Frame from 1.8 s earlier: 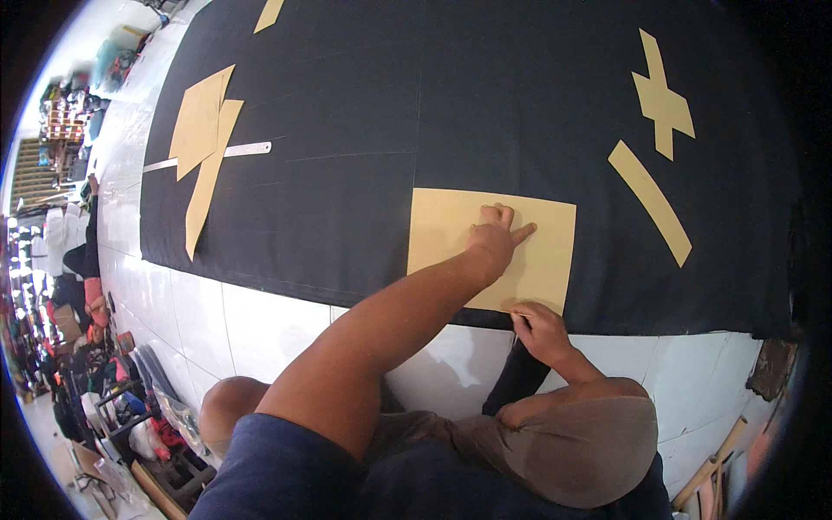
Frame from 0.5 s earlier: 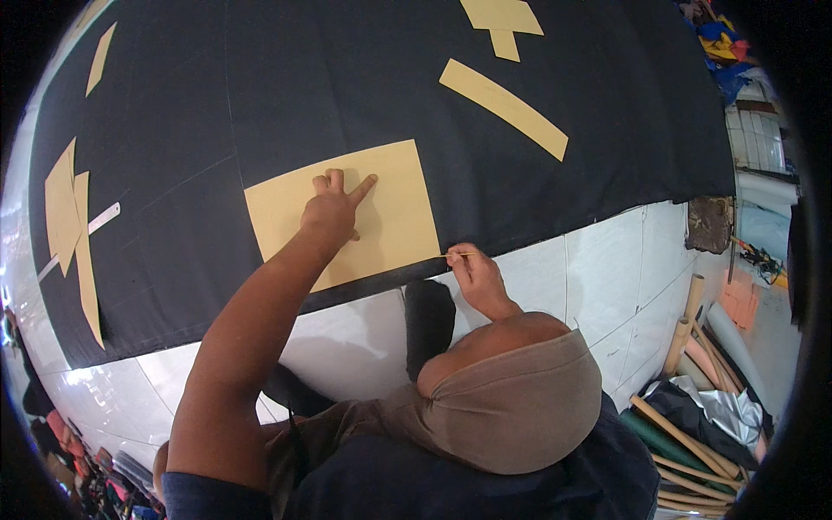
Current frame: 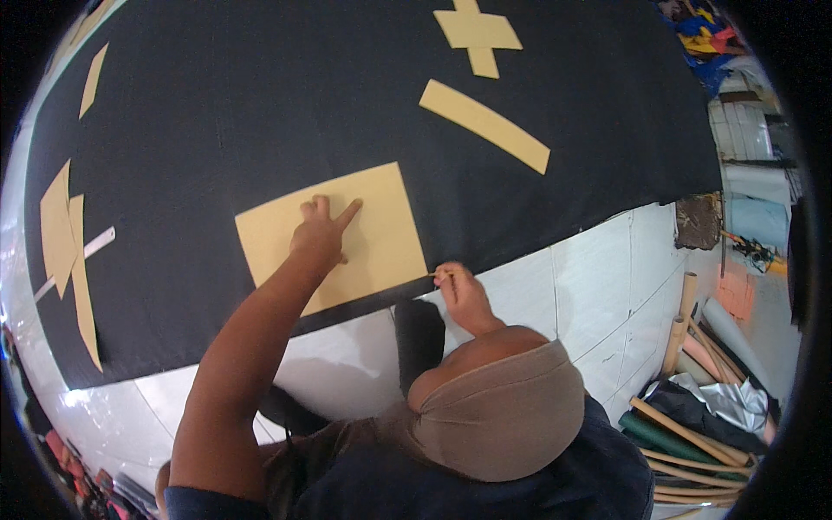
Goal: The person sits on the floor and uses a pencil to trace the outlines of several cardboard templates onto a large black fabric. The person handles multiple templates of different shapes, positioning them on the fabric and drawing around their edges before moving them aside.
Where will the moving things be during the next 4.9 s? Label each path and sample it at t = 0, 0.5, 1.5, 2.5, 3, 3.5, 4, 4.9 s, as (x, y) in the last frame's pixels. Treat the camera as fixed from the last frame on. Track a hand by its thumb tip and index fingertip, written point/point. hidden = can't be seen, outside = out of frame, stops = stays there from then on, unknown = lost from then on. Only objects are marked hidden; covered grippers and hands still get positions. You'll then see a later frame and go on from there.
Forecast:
large rectangular cardboard template: (334, 239) (334, 239) (339, 236) (323, 242) (301, 146) (306, 141) stops
thin yellow pencil: (441, 274) (378, 289) (402, 262) (384, 243) (357, 148) (432, 116) (410, 137) (424, 133)
left hand: (339, 265)/(356, 201) (343, 266)/(358, 203) (240, 224)/(228, 213) (236, 264)/(215, 251) (222, 256)/(207, 247) (297, 199)/(275, 176) (298, 199)/(276, 178) (311, 189)/(285, 170)
right hand: (440, 276)/(438, 272) (381, 293)/(376, 284) (402, 282)/(401, 271) (375, 271)/(370, 249) (346, 170)/(343, 149) (412, 124)/(414, 110) (390, 157)/(392, 138) (405, 150)/(404, 134)

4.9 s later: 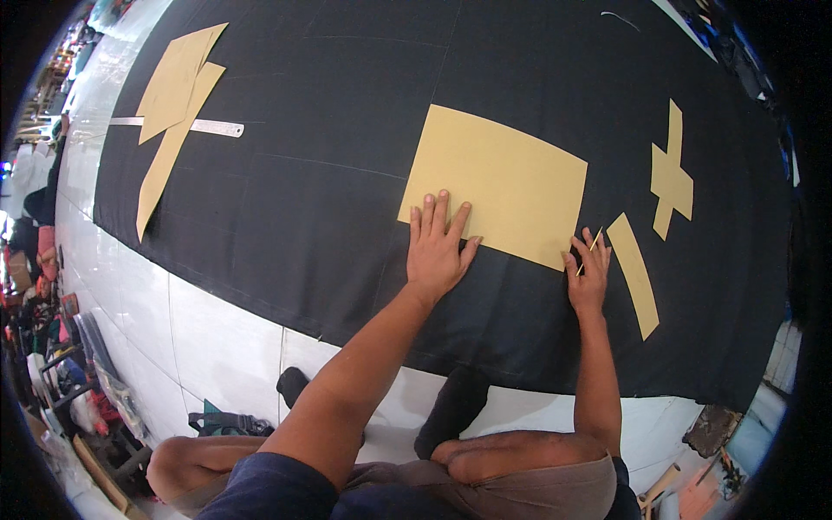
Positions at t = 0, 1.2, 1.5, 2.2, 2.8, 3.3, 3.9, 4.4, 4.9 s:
thin yellow pencil: (589, 251) (582, 250) (581, 248) (454, 106) (451, 109) (503, 126) (561, 151) (591, 169) (591, 173)
left hand: (477, 238)/(465, 203) (464, 237)/(454, 203) (465, 239)/(454, 196) (474, 244)/(464, 186) (479, 245)/(474, 184) (475, 245)/(480, 181) (469, 246)/(504, 189) (465, 247)/(509, 187) (462, 248)/(510, 187)
right hand: (566, 255)/(573, 239) (558, 255)/(566, 239) (557, 254)/(564, 238) (450, 102)/(450, 99) (447, 104)/(449, 104) (499, 124)/(500, 123) (559, 149)/(558, 148) (589, 163)/(587, 167) (591, 167)/(590, 169)

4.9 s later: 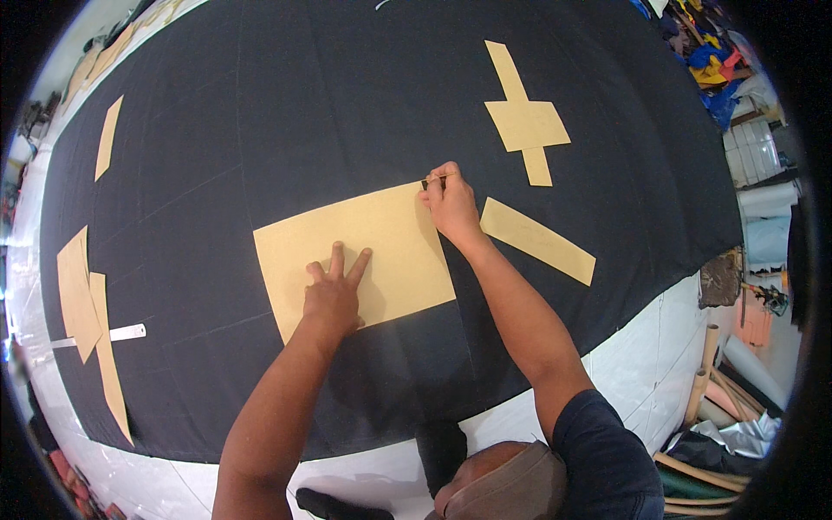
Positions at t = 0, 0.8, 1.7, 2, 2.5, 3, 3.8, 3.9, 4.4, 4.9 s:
large rectangular cardboard template: (355, 260) (355, 260) (355, 260) (355, 260) (352, 259) (328, 157) stops
thin yellow pencil: (435, 179) hidden hidden hidden (470, 231) (462, 225) (472, 207) (463, 194) (377, 49) outside
left hand: (357, 330)/(365, 251) (355, 329)/(363, 251) (350, 327)/(360, 248) (350, 327)/(362, 249) (363, 326)/(345, 291) (321, 189)/(303, 159) (218, 382)/(202, 361) (224, 357)/(200, 342) (235, 348)/(205, 342) (246, 353)/(212, 349)
right hand: (432, 175)/(433, 176) (441, 250)/(439, 240) (445, 262)/(443, 254) (424, 206)/(424, 199) (463, 236)/(460, 224) (453, 239)/(454, 227) (460, 224)/(462, 217) (458, 219)/(460, 215) (372, 66)/(383, 67) outside

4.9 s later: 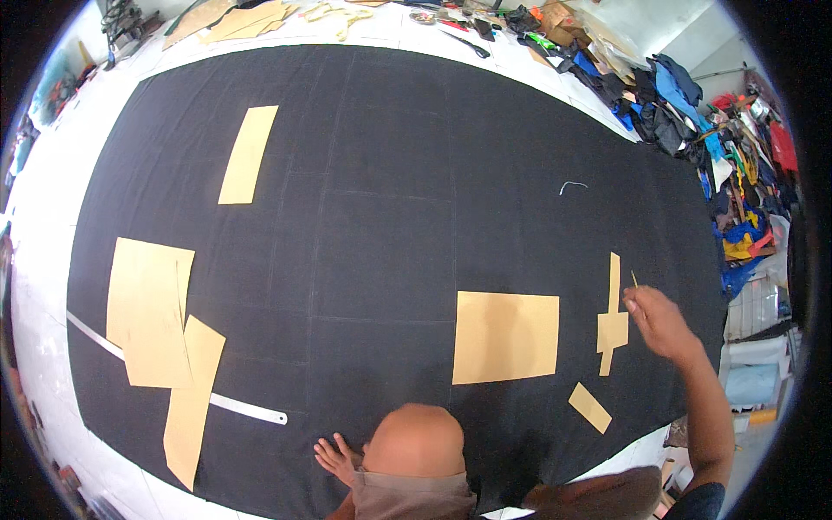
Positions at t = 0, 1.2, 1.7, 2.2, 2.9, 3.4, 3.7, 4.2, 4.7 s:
thin yellow pencil: (636, 282) (514, 352) (562, 311) (531, 323) (553, 293) (553, 310) (548, 317) (546, 330) (556, 334)
left hand: (362, 440)/(333, 434) (422, 466)/(419, 443) (422, 463)/(427, 441) (421, 463)/(426, 440) (431, 464)/(440, 442) (398, 372)/(384, 348) (405, 344)/(391, 318) (400, 380)/(403, 349) (403, 373)/(400, 348)
right hand: (633, 304)/(629, 297) (510, 362)/(506, 354) (553, 325)/(552, 318) (526, 337)/(520, 321) (542, 306)/(538, 286) (545, 325)/(542, 313) (540, 331)/(536, 320) (540, 339)/(537, 328) (550, 345)/(547, 332)

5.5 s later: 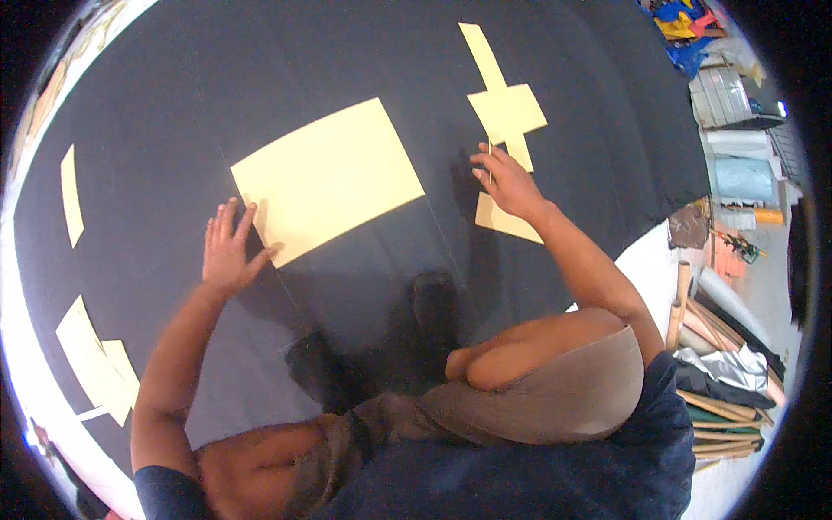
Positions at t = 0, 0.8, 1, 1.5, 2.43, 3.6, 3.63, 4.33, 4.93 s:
thin yellow pencil: (491, 160) (419, 157) (421, 158) (421, 156) (421, 150) (427, 151) (427, 153) (425, 128) (423, 104)
left hand: (271, 250)/(250, 205) (278, 254)/(257, 201) (276, 258)/(256, 201) (277, 261)/(258, 204) (268, 264)/(251, 205) (278, 265)/(253, 207) (278, 265)/(253, 207) (271, 262)/(267, 194) (298, 230)/(279, 174)
right hand: (477, 173)/(474, 159) (412, 180)/(400, 156) (412, 180)/(400, 156) (414, 180)/(402, 156) (409, 175)/(402, 148) (416, 179)/(408, 151) (416, 180)/(408, 151) unknown

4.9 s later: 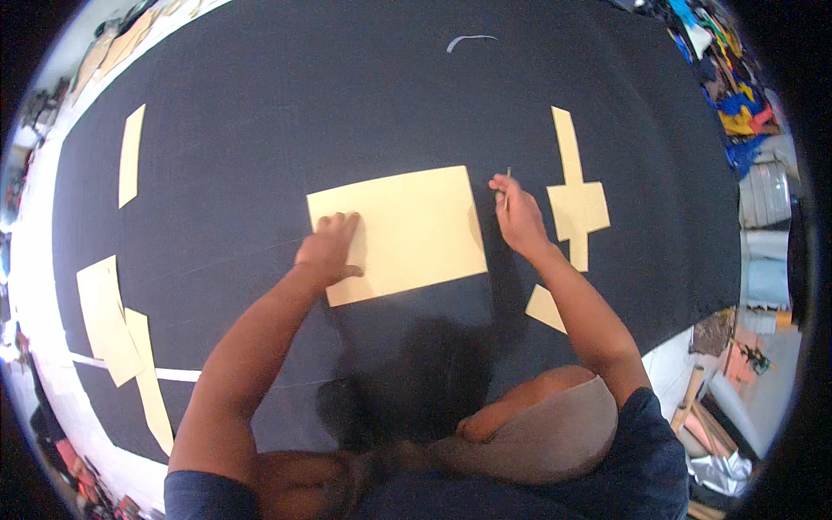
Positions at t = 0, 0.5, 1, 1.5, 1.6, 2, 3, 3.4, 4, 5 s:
thin yellow pencil: (507, 187) (337, 187) (327, 189) (395, 177) (385, 178) (441, 170) (474, 167) (471, 169) hidden (510, 238)
left hand: (359, 275)/(354, 216) (362, 278)/(356, 216) (363, 280)/(357, 217) (364, 278)/(371, 213) (363, 278)/(374, 213) (360, 269)/(379, 216) (399, 269)/(401, 216) (400, 267)/(410, 215) (395, 266)/(409, 213) (398, 292)/(397, 253)
right hand: (492, 197)/(489, 180) (328, 188)/(325, 185) (321, 191)/(318, 189) (386, 178)/(385, 175) (380, 180)/(380, 177) (431, 169)/(431, 167) (472, 164)/(471, 165) (469, 170)/(469, 166) (482, 236)/(477, 226) (507, 238)/(500, 232)

